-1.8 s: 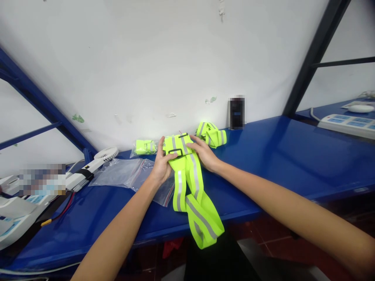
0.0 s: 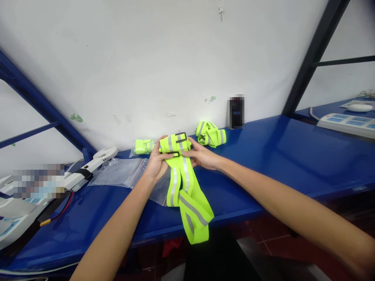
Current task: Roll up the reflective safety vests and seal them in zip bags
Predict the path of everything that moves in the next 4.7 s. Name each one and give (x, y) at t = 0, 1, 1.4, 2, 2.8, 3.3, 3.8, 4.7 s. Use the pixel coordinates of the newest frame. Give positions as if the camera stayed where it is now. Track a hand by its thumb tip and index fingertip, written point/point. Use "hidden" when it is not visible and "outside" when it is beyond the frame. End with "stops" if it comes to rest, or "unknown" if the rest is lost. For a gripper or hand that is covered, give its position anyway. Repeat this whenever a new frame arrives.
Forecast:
neon yellow reflective vest: (182, 170) (185, 164) (186, 166) (184, 158) (191, 148) (189, 144) (188, 142) (179, 162)
left hand: (175, 156)/(166, 138) (179, 151)/(180, 152) (170, 141)/(181, 146) (179, 149)/(179, 145) (191, 157)/(190, 154) (190, 158)/(186, 150) (185, 154)/(184, 145) (171, 161)/(175, 151)
right hand: (183, 154)/(179, 138) (185, 147)/(183, 134) (190, 148)/(181, 139) (186, 151)/(185, 138) (192, 136)/(194, 125) (193, 134)/(194, 125) (191, 138)/(193, 125) (188, 176)/(173, 150)

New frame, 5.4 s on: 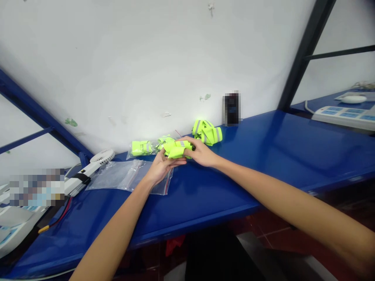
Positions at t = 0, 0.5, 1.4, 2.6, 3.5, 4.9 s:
neon yellow reflective vest: (178, 149) (185, 152) (185, 155) (182, 159) (179, 157) (177, 158)
right hand: (181, 151)/(174, 144) (186, 140)/(187, 146) (194, 136)/(190, 142) (185, 142)/(189, 151) (176, 158)/(174, 136) (176, 166)/(176, 149)

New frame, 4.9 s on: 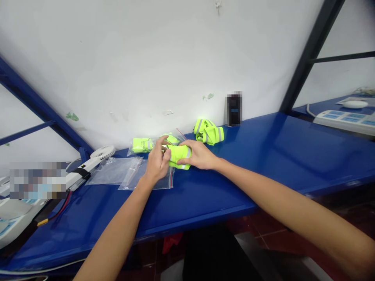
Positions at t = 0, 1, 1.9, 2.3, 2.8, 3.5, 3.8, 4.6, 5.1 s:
clear zip bag: (144, 175) (158, 166) (162, 161) (167, 159) (165, 159) (162, 161) (162, 163) (162, 164) (164, 161)
left hand: (169, 149)/(167, 138) (166, 150)/(166, 157) (175, 152)/(175, 153) (178, 162)/(176, 146) (180, 160)/(176, 147) (176, 167)/(175, 147) (178, 167)/(176, 149) (178, 163)/(178, 149) (179, 159)/(180, 146)
right hand: (177, 163)/(178, 147) (189, 154)/(179, 148) (189, 156)/(177, 151) (184, 157)/(178, 149) (182, 160)/(180, 148) (186, 160)/(173, 152) (185, 161)/(172, 154) (184, 162)/(175, 156) (186, 150)/(179, 144)

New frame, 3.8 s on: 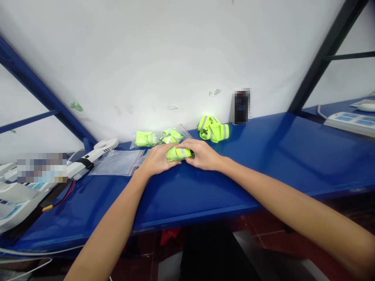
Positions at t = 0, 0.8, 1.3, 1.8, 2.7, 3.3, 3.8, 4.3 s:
neon yellow reflective vest: (179, 154) (178, 154) (179, 149) (181, 156) (180, 153) (179, 156) (169, 154) (178, 154)
clear zip bag: (165, 158) (165, 158) (168, 155) (173, 158) (174, 156) (176, 158) (172, 156) (178, 156)
left hand: (180, 162)/(179, 144) (181, 158)/(181, 145) (182, 154)/(184, 141) (190, 159)/(191, 147) (187, 158)/(188, 144) (184, 160)/(191, 146) (193, 164)/(199, 142) (195, 159)/(190, 132)
right hand: (188, 157)/(175, 149) (187, 158)/(178, 151) (189, 146)/(183, 139) (187, 154)/(180, 149) (183, 157)/(176, 147) (180, 160)/(179, 141) (181, 163)/(182, 132) (183, 164)/(179, 144)

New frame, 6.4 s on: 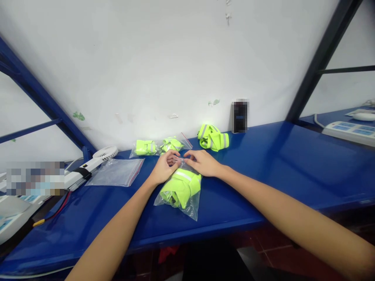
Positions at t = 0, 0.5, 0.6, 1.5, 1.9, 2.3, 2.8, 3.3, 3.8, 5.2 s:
neon yellow reflective vest: (180, 187) (181, 185) (181, 185) (181, 186) (180, 185) (181, 185) (181, 186) (182, 188) (179, 188) (147, 146)
clear zip bag: (179, 188) (180, 185) (180, 185) (179, 186) (179, 186) (179, 187) (179, 189) (181, 190) (179, 187) (150, 144)
left hand: (182, 163)/(180, 156) (181, 156)/(180, 160) (181, 156)/(180, 160) (182, 158)/(180, 160) (183, 160)/(180, 160) (183, 159)/(180, 161) (186, 161)/(183, 164) (184, 162)/(183, 164) (178, 157)/(175, 160) (167, 153)/(168, 160)
right hand: (185, 160)/(184, 159) (188, 158)/(185, 158) (187, 159)/(185, 157) (187, 157)/(185, 160) (188, 159)/(186, 162) (186, 159)/(186, 163) (184, 162)/(184, 164) (186, 162)/(189, 166) (186, 160)/(188, 165) (171, 122)/(167, 125)

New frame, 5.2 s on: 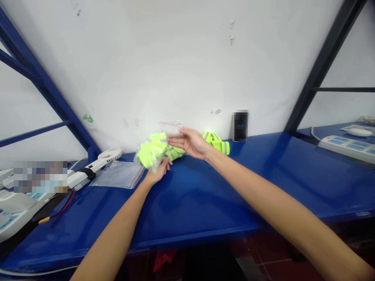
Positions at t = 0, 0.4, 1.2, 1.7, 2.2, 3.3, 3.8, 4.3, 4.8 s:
neon yellow reflective vest: (152, 151) (157, 142) stops
clear zip bag: (155, 148) (160, 142) stops
neon yellow reflective vest: (220, 147) (220, 147) (189, 168) (193, 170) (194, 176) (193, 208) (189, 210) stops
left hand: (171, 158)/(172, 165) (175, 163)/(175, 172) (175, 157)/(179, 159) (188, 179)/(185, 152) (186, 170)/(189, 154) (182, 162)/(176, 144) (178, 158)/(174, 146) (179, 156)/(181, 150) (183, 163)/(180, 155)
right hand: (177, 130)/(173, 132) (205, 120)/(204, 123) (196, 176)/(182, 161) (197, 162)/(192, 155) (195, 156)/(194, 145) (192, 154)/(190, 153) (194, 153)/(187, 158) (194, 158)/(190, 154) (189, 159)/(188, 155)

